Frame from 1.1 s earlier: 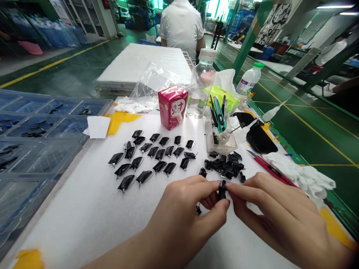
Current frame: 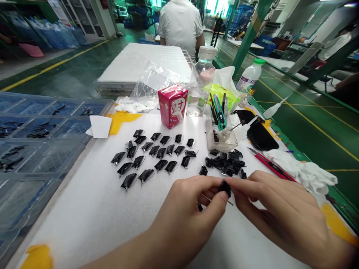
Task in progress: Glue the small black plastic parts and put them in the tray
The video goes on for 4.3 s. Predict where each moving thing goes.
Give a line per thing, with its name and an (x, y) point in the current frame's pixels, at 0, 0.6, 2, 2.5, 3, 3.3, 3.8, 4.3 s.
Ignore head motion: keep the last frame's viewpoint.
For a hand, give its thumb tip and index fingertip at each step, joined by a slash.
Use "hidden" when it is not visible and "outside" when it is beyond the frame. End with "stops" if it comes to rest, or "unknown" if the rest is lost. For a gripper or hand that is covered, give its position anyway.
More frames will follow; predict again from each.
small black plastic part: (224, 188) (222, 188) (171, 157) (156, 186) (157, 183) stops
small black plastic part: hidden hidden (195, 213) (195, 213) (200, 213) (239, 239) (219, 186) (226, 196)
white glue squeeze bottle: (241, 132) (241, 132) (241, 132) (241, 132) (241, 132) (241, 132) (242, 131) outside
left hand: (227, 197)/(237, 200) (220, 188)/(224, 191) (176, 154)/(172, 164) (150, 178)/(157, 186) (193, 215)/(197, 214) (229, 241)/(238, 241) (226, 189)/(229, 186) (235, 207)/(236, 191)
right hand: (240, 190)/(228, 184) (260, 162)/(261, 167) (253, 162)/(256, 167) (248, 158)/(257, 164) (249, 153)/(254, 157) (247, 148)/(253, 152) (237, 134)/(245, 131) (320, 177)/(295, 180)

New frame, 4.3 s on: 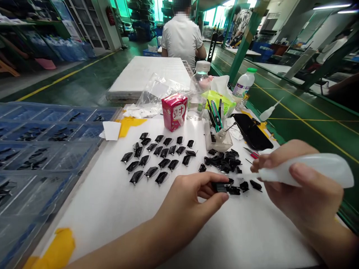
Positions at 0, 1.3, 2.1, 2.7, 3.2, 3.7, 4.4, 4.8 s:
small black plastic part: (220, 187) (223, 192) (225, 194) (225, 192) (224, 193) (225, 193) (196, 156) (197, 161)
white glue squeeze bottle: (311, 171) (291, 178) (289, 177) (291, 175) (291, 175) (291, 176) (273, 156) (254, 156)
left hand: (228, 195)/(230, 183) (230, 201)/(233, 186) (230, 203)/(233, 187) (229, 203)/(234, 188) (229, 202)/(233, 188) (230, 203)/(234, 188) (205, 165)/(205, 156) (202, 166)/(203, 160)
right hand: (286, 163)/(272, 168) (278, 174)/(251, 182) (273, 173)/(251, 182) (277, 169)/(255, 182) (274, 167)/(256, 180) (276, 168)/(257, 182) (261, 149)/(250, 163) (239, 151)/(234, 162)

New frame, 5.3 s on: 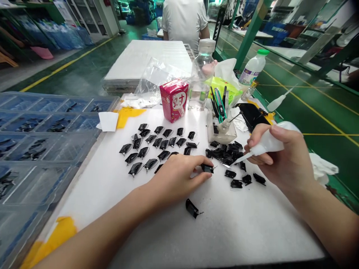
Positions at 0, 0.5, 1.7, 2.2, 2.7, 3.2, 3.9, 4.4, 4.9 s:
small black plastic part: (207, 168) (209, 169) (196, 169) (196, 169) (193, 169) (194, 171) (211, 172) (216, 173) (217, 174)
white glue squeeze bottle: (275, 139) (266, 142) (237, 164) (241, 163) (262, 151) (246, 128) (242, 129) stops
thin metal applicator rod: (233, 119) (233, 119) (233, 119) (233, 119) (233, 119) (233, 119) (229, 120) (261, 113) (262, 114)
left hand: (209, 175)/(212, 170) (211, 176)/(214, 170) (200, 176)/(202, 176) (200, 176)/(202, 175) (197, 175)/(200, 176) (200, 177)/(201, 178) (216, 180)/(219, 171) (226, 185)/(225, 174) (229, 185)/(227, 173)
right hand: (264, 128)/(252, 146) (256, 132)/(245, 151) (216, 160)/(215, 175) (220, 157)/(221, 173) (245, 142)/(239, 158) (240, 132)/(239, 127) (228, 121)/(229, 122) (286, 103)/(295, 113) (280, 107)/(288, 114)

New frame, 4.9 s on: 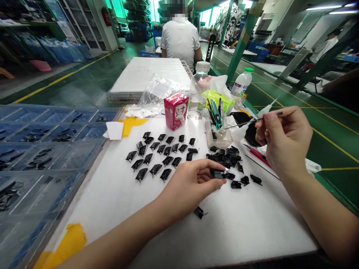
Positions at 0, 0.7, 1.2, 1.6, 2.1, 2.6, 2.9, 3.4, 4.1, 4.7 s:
small black plastic part: (219, 174) (219, 174) (214, 167) (211, 163) (205, 154) (204, 154) (203, 155) (203, 155) (204, 155) (211, 158)
small black plastic part: (210, 186) (210, 186) (210, 186) (210, 186) (210, 186) (210, 186) (214, 184) (214, 184) (216, 178) (222, 173)
thin metal applicator rod: (252, 121) (254, 120) (241, 122) (224, 125) stops
left hand: (230, 182)/(227, 173) (230, 182)/(228, 173) (227, 175)/(223, 166) (221, 171)/(220, 161) (213, 163)/(213, 151) (211, 162)/(211, 151) (212, 162)/(211, 151) (211, 163)/(211, 151) (212, 161)/(212, 150) (214, 162)/(218, 153)
right hand: (265, 115)/(273, 121) (266, 116)/(274, 121) (247, 125)/(254, 118) (236, 160)/(240, 157) (226, 179)/(222, 181) (221, 187)/(216, 182) (219, 191)/(213, 184) (219, 191)/(212, 184) (222, 184)/(217, 183) (237, 175)/(229, 179)

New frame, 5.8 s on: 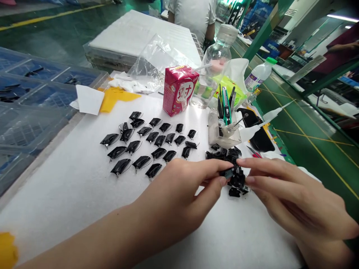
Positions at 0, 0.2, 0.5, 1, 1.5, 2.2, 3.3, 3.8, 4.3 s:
small black plastic part: (228, 173) (230, 173) (231, 177) (234, 177) (239, 181) (241, 182) (231, 186) (232, 183) (224, 173)
small black plastic part: (238, 180) (239, 180) (238, 181) (238, 183) (241, 185) (243, 185) (233, 189) (235, 187) (226, 177)
left hand: (225, 181)/(240, 174) (226, 180)/(239, 170) (222, 185)/(241, 179) (222, 187)/(230, 187) (228, 190)/(234, 186) (234, 194)/(239, 191) (242, 188)/(240, 197) (241, 183)/(238, 191) (235, 178)/(227, 184)
right hand: (253, 180)/(245, 185) (255, 180)/(245, 184) (256, 180)/(245, 185) (252, 182)/(242, 185) (255, 184)/(246, 186) (254, 187)/(249, 188) (242, 183)/(234, 184) (242, 185)/(236, 182) (243, 157)/(242, 155)

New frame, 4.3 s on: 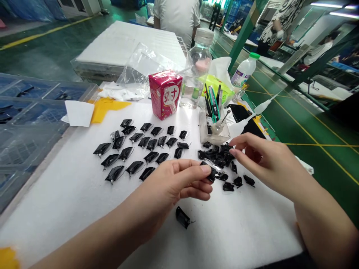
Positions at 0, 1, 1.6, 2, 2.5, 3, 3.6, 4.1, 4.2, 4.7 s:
thin metal applicator rod: (224, 117) (224, 117) (282, 101) (253, 150) (252, 150) (243, 116) (223, 119) stops
left hand: (219, 174)/(212, 181) (221, 173)/(216, 182) (205, 171)/(209, 177) (203, 171)/(206, 176) (204, 170)/(207, 175) (203, 166)/(204, 173) (214, 168)/(201, 171) (220, 179)/(219, 177) (219, 180)/(220, 179) (217, 185)/(227, 179)
right hand: (232, 153)/(231, 150) (229, 129)/(231, 115) (300, 89)/(304, 107) (271, 129)/(276, 141) (270, 130)/(276, 143) (254, 108)/(261, 113) (249, 156)/(251, 159) (232, 184)/(229, 185) (228, 188)/(223, 188) (220, 184)/(215, 183)

